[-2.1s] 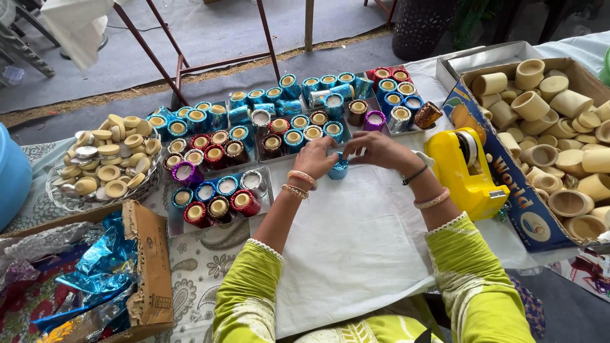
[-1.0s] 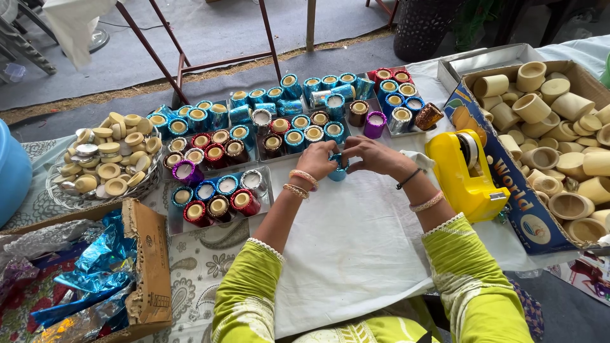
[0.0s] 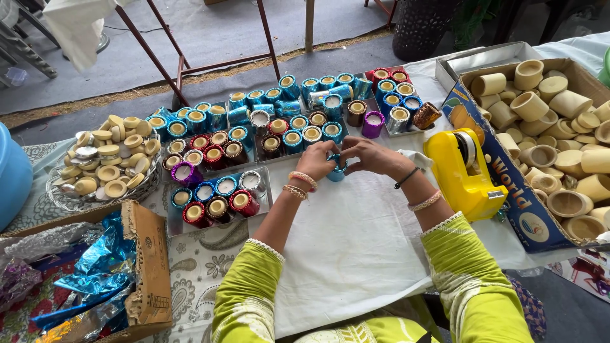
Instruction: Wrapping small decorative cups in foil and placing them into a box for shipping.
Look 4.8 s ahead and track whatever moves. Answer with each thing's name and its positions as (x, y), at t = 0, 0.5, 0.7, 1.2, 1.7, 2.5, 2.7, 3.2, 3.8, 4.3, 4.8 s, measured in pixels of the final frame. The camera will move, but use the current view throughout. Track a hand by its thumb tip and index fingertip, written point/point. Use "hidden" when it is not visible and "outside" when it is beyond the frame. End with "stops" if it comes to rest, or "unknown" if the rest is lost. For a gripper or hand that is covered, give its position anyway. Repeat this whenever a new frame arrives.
left hand: (334, 163)/(336, 152) (334, 161)/(334, 152) (333, 161)/(334, 152) (332, 151)/(330, 152) (331, 157)/(329, 154) (333, 156)/(328, 154) (334, 153)/(329, 146) (326, 177)/(331, 167) (327, 176)/(331, 165) (328, 173)/(330, 166) (321, 166)/(329, 153)
right hand: (344, 176)/(339, 166) (342, 177)/(338, 170) (343, 176)/(338, 169) (336, 156)/(335, 151) (335, 159)/(336, 151) (342, 148)/(342, 144) (344, 175)/(338, 163) (345, 174)/(338, 162) (343, 174)/(338, 165) (341, 171)/(337, 165) (344, 149)/(339, 144)

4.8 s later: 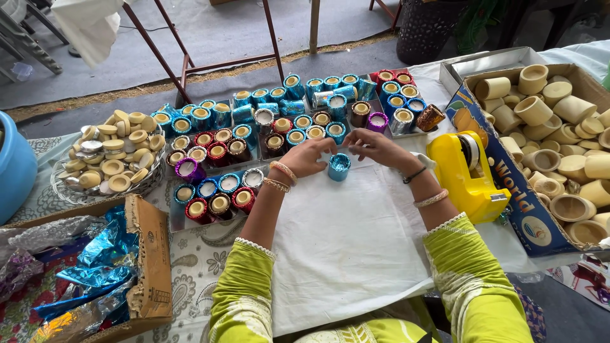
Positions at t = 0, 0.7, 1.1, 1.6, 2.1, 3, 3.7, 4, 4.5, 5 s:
small white wiping cloth: (425, 161) (425, 161) (425, 161) (425, 161) (425, 161) (402, 162) (367, 150) (362, 147) (360, 142) (395, 153)
left hand: (326, 166)/(334, 153) (335, 155)/(330, 149) (334, 151)/(334, 149) (317, 149)/(316, 137) (105, 147)/(97, 140) (106, 145)/(95, 140) (306, 124)/(301, 131) (341, 134)/(344, 143) (336, 134)/(345, 138) (337, 136)/(342, 137)
right hand: (349, 150)/(344, 144) (339, 157)/(342, 149) (335, 155)/(340, 149) (338, 152)/(341, 148) (379, 159)/(386, 147) (392, 164)/(393, 150) (364, 141)/(370, 133) (354, 153)/(358, 142) (361, 150)/(361, 140) (386, 141)/(387, 136)

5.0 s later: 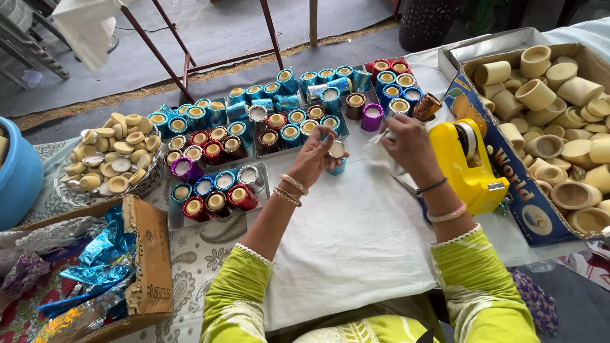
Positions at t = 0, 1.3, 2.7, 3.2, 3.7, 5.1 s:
turquoise foil-wrapped cup: (335, 166) (336, 162) (335, 163) (336, 161) (336, 162) (311, 150)
small round silver-faced disc: (336, 150) (335, 156) (335, 157) (336, 155) (336, 156) (307, 149)
small white wiping cloth: (386, 151) (406, 146) stops
left hand: (327, 135)/(334, 136) (331, 156)/(330, 146) (326, 165)/(331, 156) (327, 166)/(332, 161) (330, 169)/(333, 139) (319, 162)/(302, 119)
right hand: (379, 137)/(380, 132) (351, 155)/(345, 150) (351, 156)/(342, 152) (350, 158)/(341, 157) (354, 153)/(344, 150) (354, 145)/(348, 132)

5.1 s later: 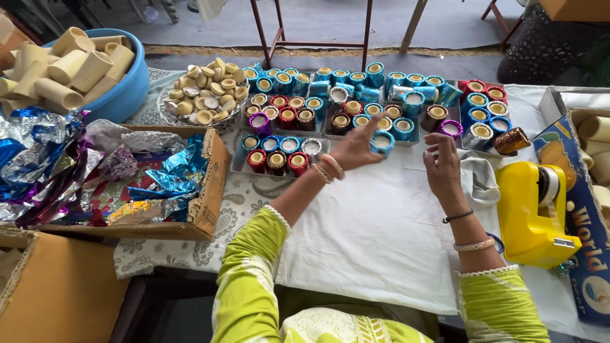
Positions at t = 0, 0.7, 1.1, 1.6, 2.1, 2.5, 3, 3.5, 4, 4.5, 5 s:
turquoise foil-wrapped cup: (381, 144) (336, 120) (363, 127) (375, 136) (372, 138) stops
small round silver-faced disc: (381, 141) (334, 117) (361, 125) (374, 136) (372, 138) stops
shallow silver cardboard tray: (579, 100) (579, 100) (579, 100) (579, 100) outside outside (605, 96) (608, 95) (604, 93) outside outside
left hand: (387, 157)/(388, 111) (338, 133)/(334, 88) (364, 140)/(366, 99) (375, 154)/(379, 114) (373, 157)/(377, 117) (372, 162)/(376, 121) stops
right hand: (429, 153)/(428, 139) (420, 171)/(428, 174) (450, 153)/(458, 157) (570, 61)/(585, 63) (563, 98)/(567, 98) (576, 95)/(583, 97) (573, 101)/(579, 100) (570, 109)/(573, 103) (564, 104)/(557, 89) (571, 96)/(579, 99) outside

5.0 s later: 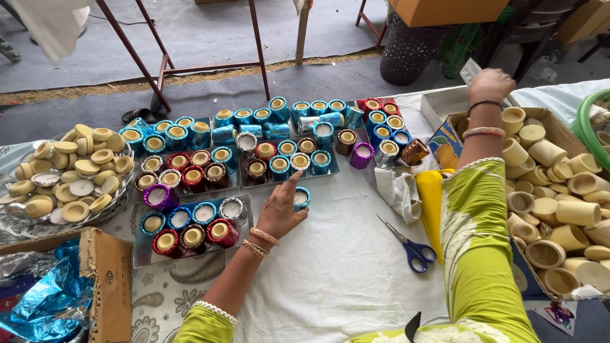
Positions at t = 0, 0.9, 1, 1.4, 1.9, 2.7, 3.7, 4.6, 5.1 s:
small white wiping cloth: (397, 194) (397, 194) (397, 194) (403, 201) (388, 173) (373, 196) (346, 268) (487, 214) (449, 224)
shallow silver cardboard tray: (488, 84) (398, 177) (369, 213) (353, 214) (355, 221) (357, 231) (349, 226) (355, 234) (363, 245)
left hand: (305, 211)/(300, 172) (334, 200)/(335, 176) (324, 199)/(348, 184) (333, 199)/(321, 166) (336, 201)/(332, 171) (345, 211)/(344, 180) (325, 203)/(319, 177) (331, 206)/(320, 174) (343, 217)/(326, 188)
right hand: (483, 79)/(488, 79) (462, 217)/(444, 209) (428, 254)/(413, 243) (403, 200)/(402, 181) (375, 176)/(374, 172) (380, 195)/(372, 184) (344, 282)/(337, 274) (471, 211)/(472, 203) (402, 229)/(413, 220)

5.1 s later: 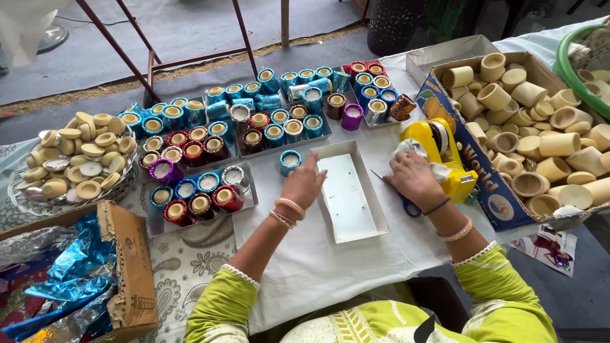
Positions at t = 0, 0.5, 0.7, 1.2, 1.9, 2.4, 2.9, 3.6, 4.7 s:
turquoise foil-wrapped cup: (291, 163) (291, 161) (290, 161) (299, 151) (325, 159) stops
small round silver-faced disc: (291, 159) (291, 159) (290, 159) (298, 149) (325, 157) stops
small white wiping cloth: (421, 158) (398, 182) stops
purple foil-wrapped cup: (352, 116) (352, 116) (352, 116) (346, 115) (350, 147) (346, 154) (345, 159) stops
left hand: (327, 170)/(310, 147) (299, 173)/(284, 141) (298, 173)/(284, 137) (309, 164)/(289, 121) (329, 174)/(325, 129) (328, 173)/(325, 125) (328, 174)/(328, 124) (325, 179)/(322, 129) (305, 185)/(296, 168)
right hand: (386, 179)/(396, 169) (384, 151)/(391, 144) (370, 126)/(376, 115) (342, 125)/(353, 105) (349, 164)/(348, 138) (346, 167)/(346, 144) (346, 170)/(347, 147) (344, 159)/(344, 131) (333, 118)/(337, 92)

